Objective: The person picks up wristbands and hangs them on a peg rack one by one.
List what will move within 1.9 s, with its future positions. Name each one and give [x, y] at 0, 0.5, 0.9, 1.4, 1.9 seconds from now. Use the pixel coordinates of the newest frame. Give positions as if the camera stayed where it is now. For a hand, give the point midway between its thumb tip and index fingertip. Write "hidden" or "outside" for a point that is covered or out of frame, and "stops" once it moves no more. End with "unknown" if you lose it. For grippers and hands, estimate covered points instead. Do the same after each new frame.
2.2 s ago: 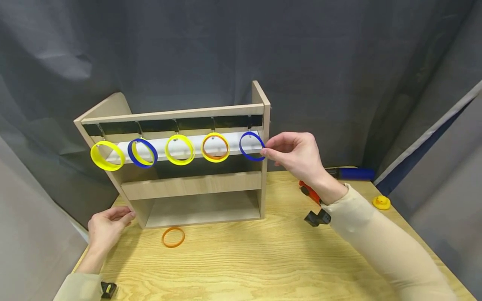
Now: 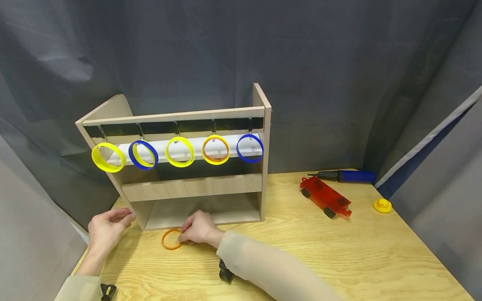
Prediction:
orange wristband: [172, 239] [171, 244] [173, 246] [178, 249] [188, 221]
right hand: [189, 235] [189, 235] [189, 236] [190, 235] [203, 211]

